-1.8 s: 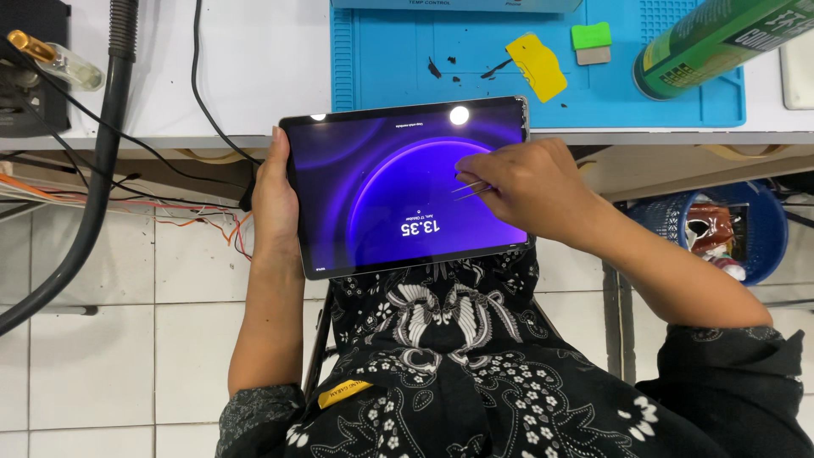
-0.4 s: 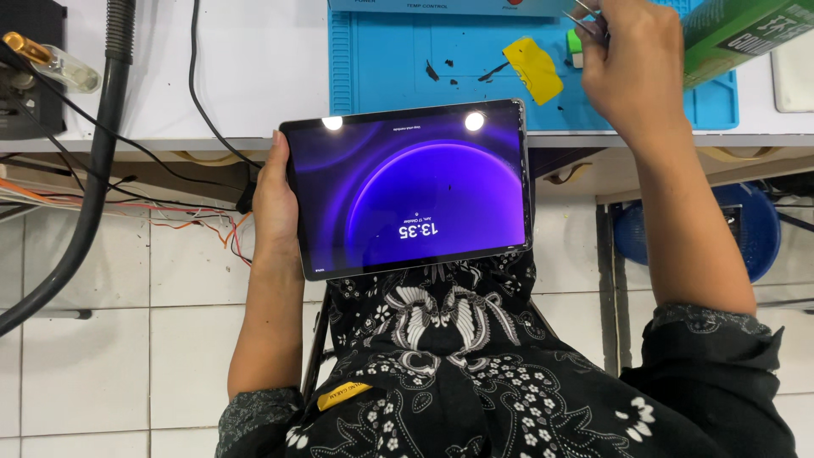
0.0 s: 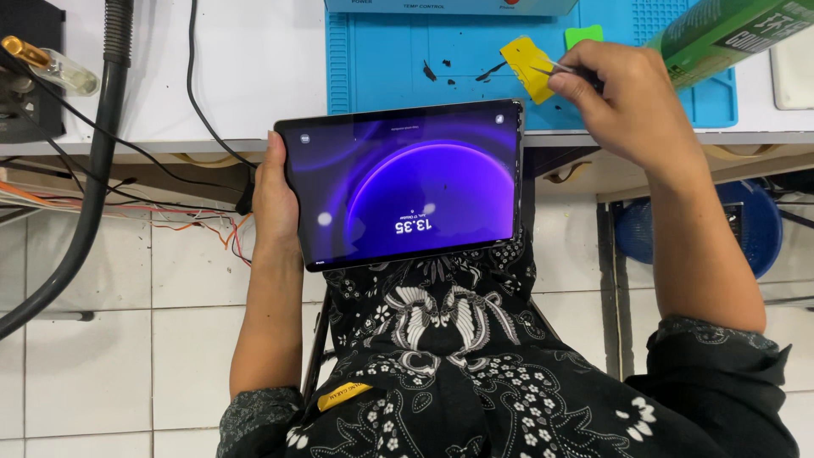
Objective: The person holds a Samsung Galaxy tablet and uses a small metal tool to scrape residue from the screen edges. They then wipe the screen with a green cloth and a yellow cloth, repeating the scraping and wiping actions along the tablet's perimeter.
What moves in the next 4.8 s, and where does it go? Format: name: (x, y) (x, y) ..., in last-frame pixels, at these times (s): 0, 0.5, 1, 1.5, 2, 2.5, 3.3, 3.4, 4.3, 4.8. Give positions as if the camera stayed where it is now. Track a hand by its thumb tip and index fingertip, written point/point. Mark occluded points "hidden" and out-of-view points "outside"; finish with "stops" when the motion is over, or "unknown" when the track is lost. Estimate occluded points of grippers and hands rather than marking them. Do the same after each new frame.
metal tweezers: (568, 73) (548, 101) (541, 101) (533, 97) (537, 96) (543, 99) (536, 99) (536, 100) (542, 94) (565, 83)
right hand: (551, 78)/(556, 70) (550, 102)/(530, 95) (544, 97)/(527, 95) (537, 96)/(526, 94) (533, 96)/(519, 99) (537, 103)/(519, 99) (535, 97)/(519, 101) (533, 98)/(519, 100) (523, 103)/(520, 104) (533, 102)/(528, 95)

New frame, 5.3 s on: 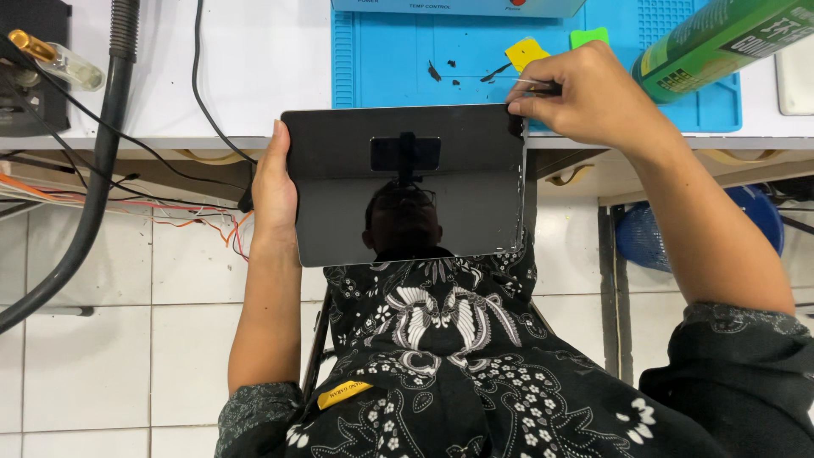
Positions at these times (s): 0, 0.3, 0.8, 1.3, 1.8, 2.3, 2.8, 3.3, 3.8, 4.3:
metal tweezers: (541, 84) (534, 89) (522, 80) (527, 68) (568, 41) (563, 33) (568, 35) (569, 63) (568, 66) (539, 104)
right hand: (511, 108)/(511, 106) (522, 102)/(514, 107) (513, 91)/(527, 97) (514, 83)/(525, 95) (530, 50)/(551, 63) (546, 58)/(543, 58) (554, 42)/(549, 34) (561, 62)/(555, 58) (559, 69)/(555, 54) (542, 103)/(526, 98)

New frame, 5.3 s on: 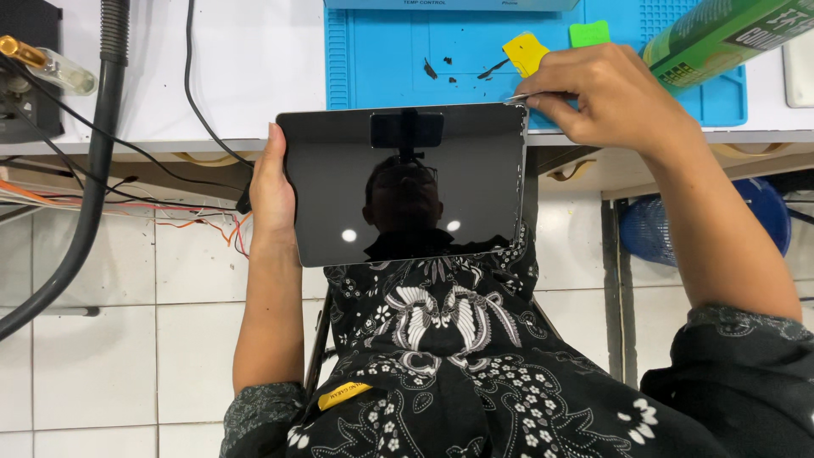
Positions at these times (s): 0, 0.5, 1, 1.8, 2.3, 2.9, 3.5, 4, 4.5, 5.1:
metal tweezers: (541, 97) (536, 98) (534, 91) (537, 71) (560, 43) hidden hidden (557, 38) stops
yellow cloth: (525, 53) (525, 53) (525, 53) (525, 53) (525, 53) (528, 62) (565, 29) (558, 81) (544, 62) (548, 55)
right hand: (531, 97)/(518, 98) (535, 93)/(519, 97) (505, 100)/(530, 100) (505, 87)/(529, 91) (572, 46)/(555, 41) (529, 71)/(549, 59) (570, 34)/(587, 36) (538, 74)/(535, 85) (530, 54)/(550, 60) (555, 33)/(543, 21)

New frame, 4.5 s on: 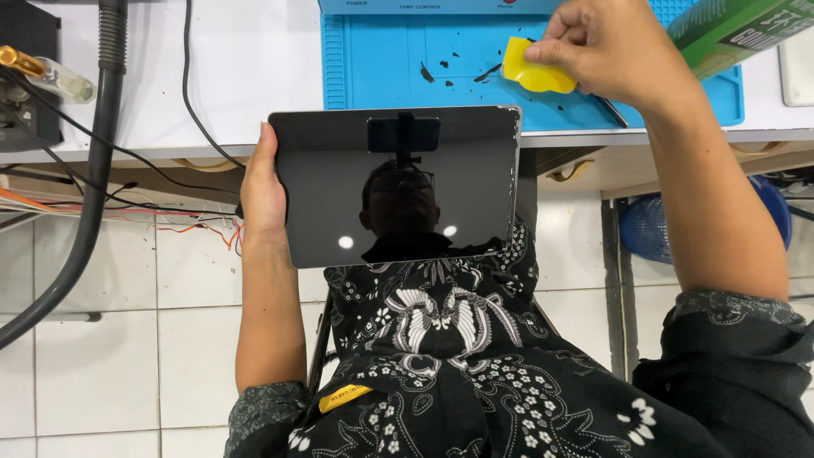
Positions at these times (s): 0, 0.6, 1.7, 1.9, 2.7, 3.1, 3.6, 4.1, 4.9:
yellow cloth: (537, 67) (542, 60) (534, 65) (531, 60) (508, 89) (503, 94) (500, 96) (510, 94) (527, 93)
left hand: (266, 124)/(277, 135) (266, 122)/(287, 125) (266, 126)/(278, 130) (267, 124)/(279, 125) stops
right hand: (527, 56)/(547, 62) (551, 35)/(539, 23) (524, 75)/(559, 34) (532, 68)/(561, 48) (518, 91)/(538, 101) (519, 94)/(531, 103) (512, 97)/(520, 100) (509, 96)/(516, 104) (532, 90)/(533, 96)

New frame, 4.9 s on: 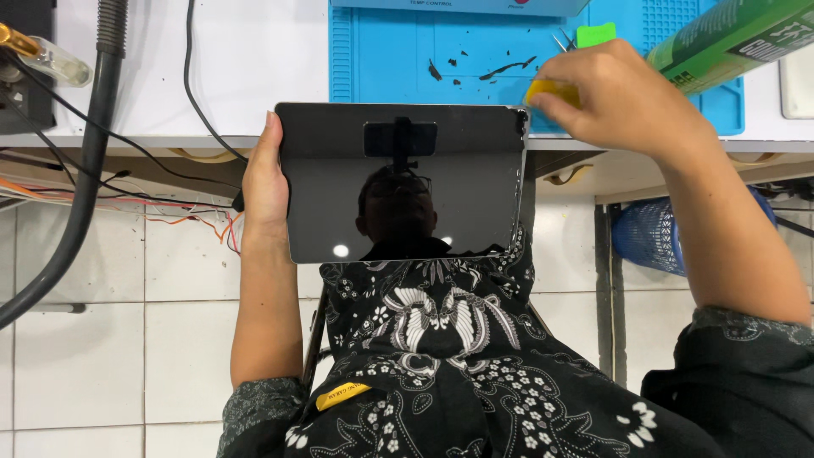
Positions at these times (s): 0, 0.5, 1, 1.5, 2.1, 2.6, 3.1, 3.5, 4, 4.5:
yellow cloth: (549, 93) (546, 95) (533, 90) (527, 89) (528, 88) (518, 93) (513, 100) (513, 99) (508, 98) (504, 96)
right hand: (541, 91)/(541, 98) (533, 98)/(540, 101) (522, 99)/(543, 108) (520, 96)/(547, 102) (516, 94)/(540, 101) (514, 99)/(519, 99) (516, 101)/(522, 102) (522, 99)/(526, 107) (518, 91)/(529, 105) (515, 92)/(521, 105)

